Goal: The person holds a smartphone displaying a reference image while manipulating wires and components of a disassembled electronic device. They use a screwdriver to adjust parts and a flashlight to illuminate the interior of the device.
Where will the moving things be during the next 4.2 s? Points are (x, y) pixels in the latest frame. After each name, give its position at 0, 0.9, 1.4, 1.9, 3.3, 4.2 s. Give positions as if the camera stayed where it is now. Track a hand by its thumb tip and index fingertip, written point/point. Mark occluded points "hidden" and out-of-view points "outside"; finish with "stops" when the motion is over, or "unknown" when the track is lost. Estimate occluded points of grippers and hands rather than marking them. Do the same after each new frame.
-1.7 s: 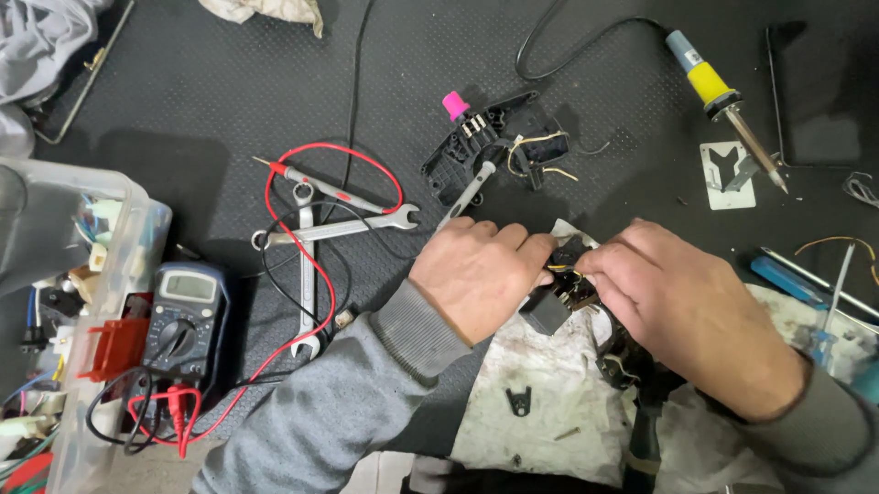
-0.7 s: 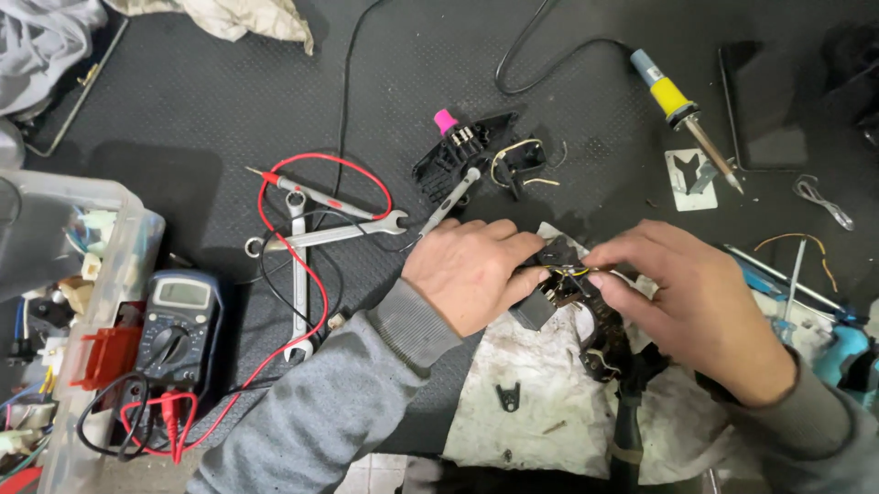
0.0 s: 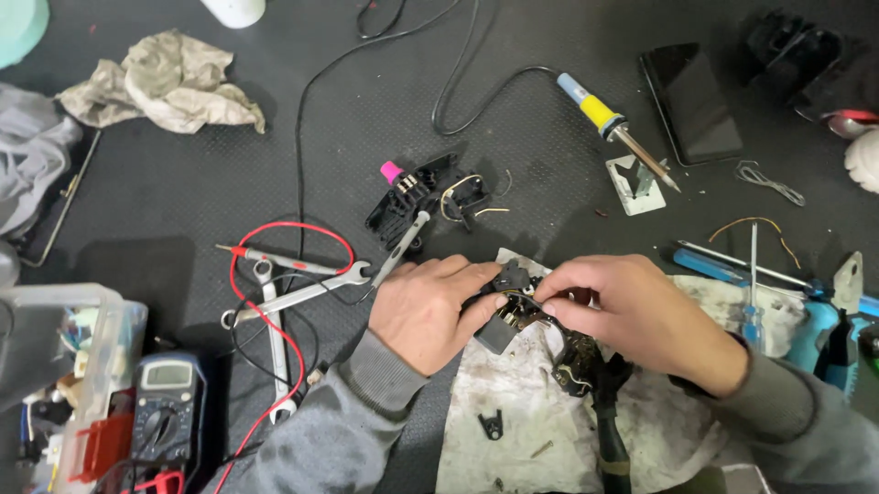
black stalk switch assembly: (538, 309) (529, 304) (529, 312) (527, 315) (523, 314) (515, 310)
right hand: (550, 310)/(541, 296) (538, 330)/(539, 307) (541, 307)/(544, 295) (535, 317)/(543, 306) (529, 314)/(531, 301) (516, 304)/(522, 291)

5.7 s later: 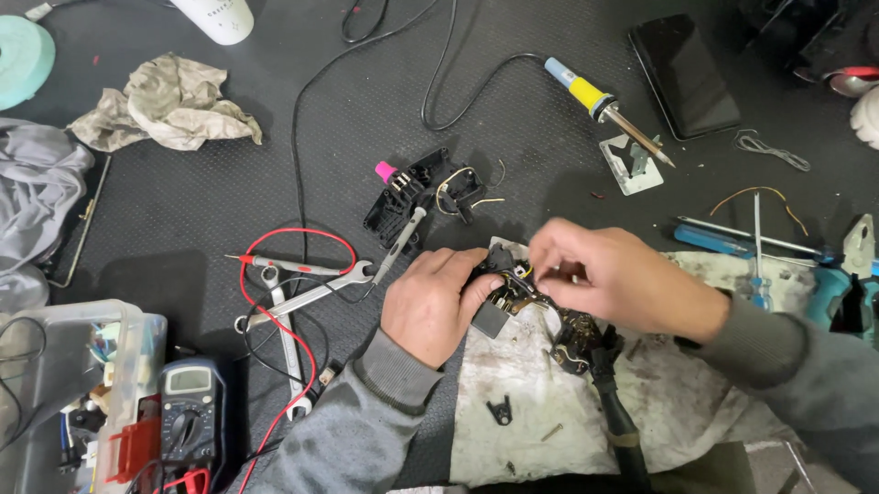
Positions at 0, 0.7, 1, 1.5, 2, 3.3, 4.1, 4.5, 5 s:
black stalk switch assembly: (529, 295) (529, 293) (525, 292) (522, 290) (513, 293) (512, 289) (514, 286) (550, 290) (563, 288)
left hand: (499, 281)/(481, 254) (498, 281)/(483, 254) (498, 282)/(483, 252) (497, 280)/(481, 253) (495, 280)/(480, 252) (493, 282)/(478, 249) (476, 290)/(502, 269) (472, 292)/(491, 273) (488, 289)/(510, 270)
right hand: (541, 293)/(533, 262) (543, 288)/(543, 272) (532, 272)/(544, 264) (537, 286)/(531, 272) (521, 293)/(516, 286) (519, 289)/(522, 275) (531, 285)/(524, 274) outside (754, 266)/(761, 237)

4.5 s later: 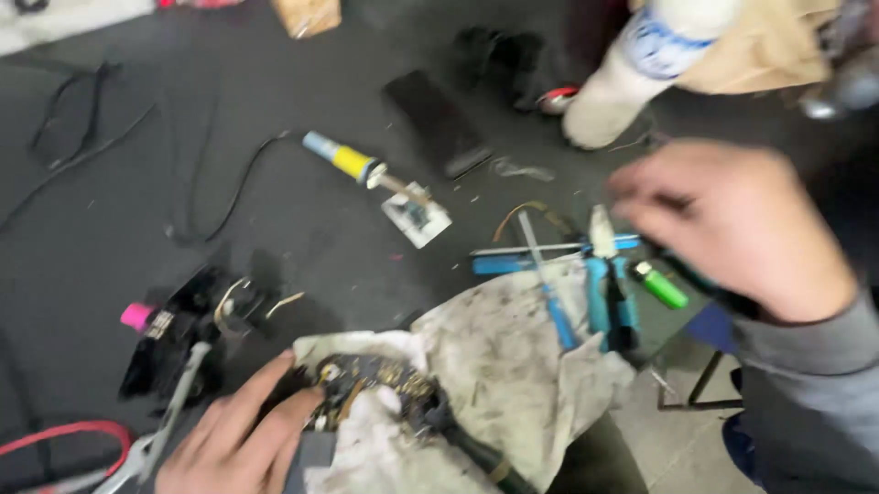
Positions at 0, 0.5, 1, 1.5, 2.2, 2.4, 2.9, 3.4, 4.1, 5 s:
black stalk switch assembly: (378, 381) (379, 384) (351, 385) (337, 384) (334, 386) (336, 387) (336, 388) (362, 390) (316, 411) (337, 410)
blue-handled screwdriver: (511, 263) (506, 275) (488, 291) (423, 331) (418, 343) (414, 343) (407, 342) (469, 270) (402, 325) (402, 325)
left hand: (295, 423)/(306, 395) (303, 420)/(314, 394) (292, 425)/(303, 398) (297, 423)/(308, 393) (297, 429)/(310, 396) (298, 428)/(309, 397) (301, 430)/(312, 400) (277, 441)/(269, 368) (246, 455)/(232, 401) (262, 461)/(238, 417)
right hand: (626, 212)/(621, 188) (532, 287)/(527, 262) (447, 329)/(429, 302) (388, 368)/(382, 366) (392, 380)/(383, 378) (389, 379)/(379, 377) (384, 376)/(376, 377) (478, 294)/(484, 257) (348, 392)/(352, 375) (374, 375)/(365, 368)

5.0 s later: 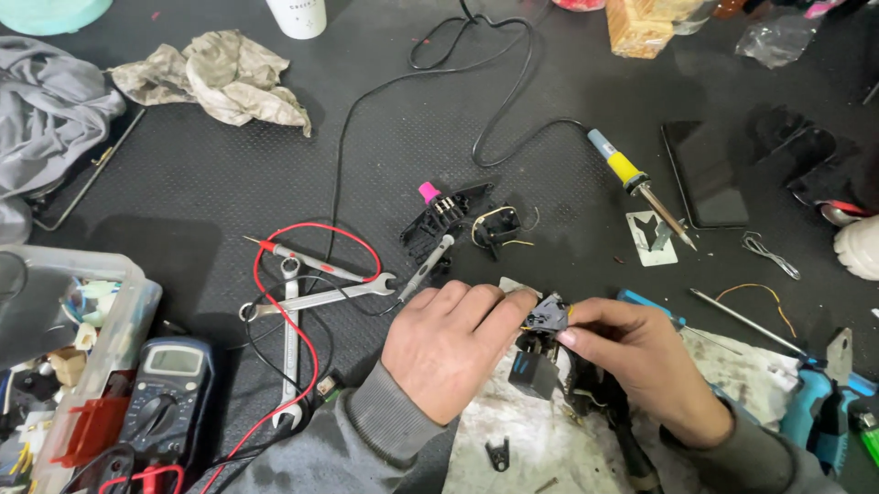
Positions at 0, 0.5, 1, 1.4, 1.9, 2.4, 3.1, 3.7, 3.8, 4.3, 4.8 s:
black stalk switch assembly: (554, 343) (555, 344) (554, 346) (558, 339) (567, 338) (565, 344) (557, 352) (536, 339) (537, 343) (533, 364) (529, 361)
left hand: (513, 337)/(529, 292) (517, 339)/(535, 297) (522, 341)/(535, 294) (484, 313)/(513, 250) (500, 326)/(455, 233) (531, 346)/(539, 300) (527, 347)/(529, 303) (514, 330)/(512, 301) (517, 330)/(517, 304) (492, 348)/(500, 334) (492, 362)/(503, 336)
right hand: (568, 340)/(560, 329) (569, 341)/(570, 329) (574, 340)/(568, 325) (576, 335)/(566, 321) (581, 338)/(572, 319) (589, 342)/(583, 320) (583, 356)/(592, 321) (531, 346)/(527, 287) (540, 344)/(536, 295) (558, 368)/(532, 331) (538, 368)/(524, 329)

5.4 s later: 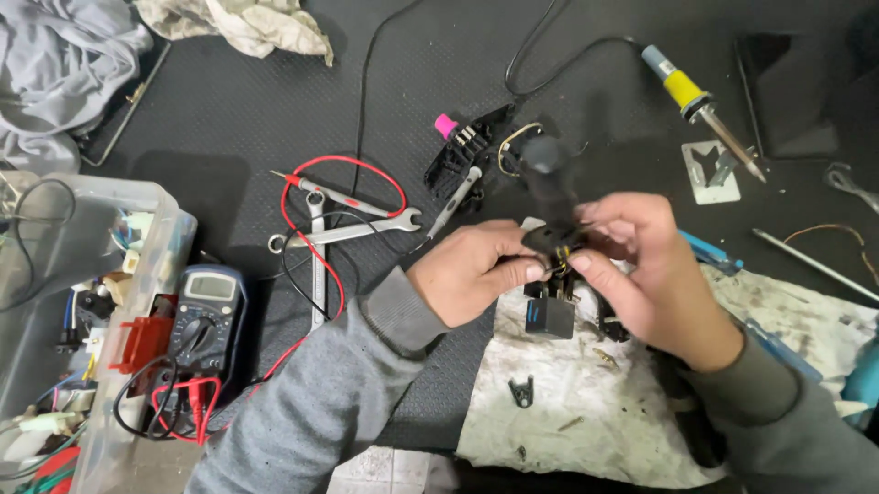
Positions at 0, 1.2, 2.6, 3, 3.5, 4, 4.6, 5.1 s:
black stalk switch assembly: (566, 277) (574, 280) (596, 269) (582, 277) (588, 274) (586, 286) stops
left hand: (538, 277)/(545, 269) (548, 290)/(570, 265) (581, 327)/(599, 237) (563, 266)/(578, 221) (568, 276)/(582, 214) (576, 289)/(591, 212) (576, 281)/(585, 223) (574, 288)/(587, 231)
right hand: (582, 263)/(599, 215) (585, 292)/(586, 272) (623, 292)/(621, 271) (611, 307)/(615, 287) (621, 306)/(618, 288) (626, 312)/(625, 302) (614, 301)/(610, 275) (615, 297)/(616, 285)

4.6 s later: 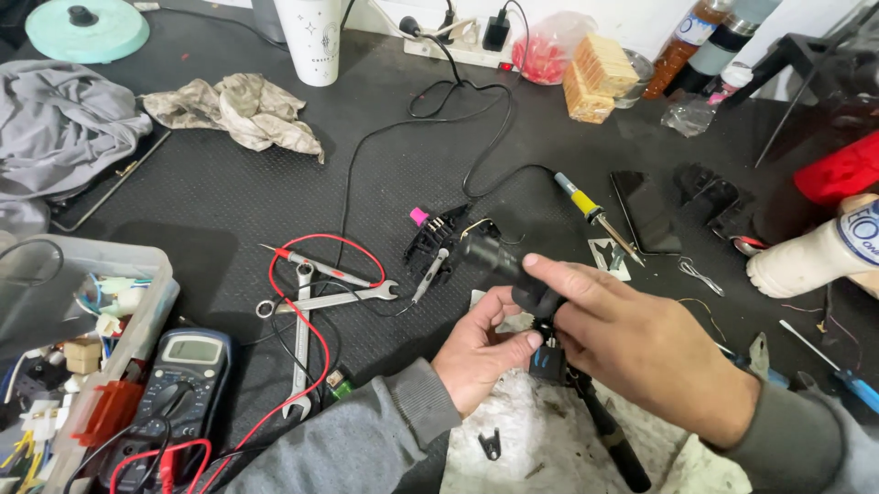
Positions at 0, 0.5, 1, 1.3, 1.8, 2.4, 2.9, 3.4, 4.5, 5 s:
black stalk switch assembly: (547, 338) (547, 337) (554, 342) (553, 341) (552, 341) (552, 339) (553, 345) (550, 342) (559, 331) (581, 332)
left hand: (535, 339)/(536, 296) (535, 344)/(539, 301) (542, 347)/(541, 309) (538, 346)/(534, 311) (539, 346)/(539, 312) (539, 345)/(538, 317) (540, 348)/(534, 330) (538, 344)/(536, 323) (511, 325)/(519, 306) (506, 325)/(497, 321)
right hand: (568, 343)/(564, 321) (567, 343)/(567, 332) (582, 349)/(587, 342) (582, 348)/(584, 336) (580, 351)/(579, 338) (581, 347)/(578, 334) (575, 354)/(560, 321) (581, 348)/(562, 318) (570, 342)/(548, 294) (588, 331)/(559, 327)

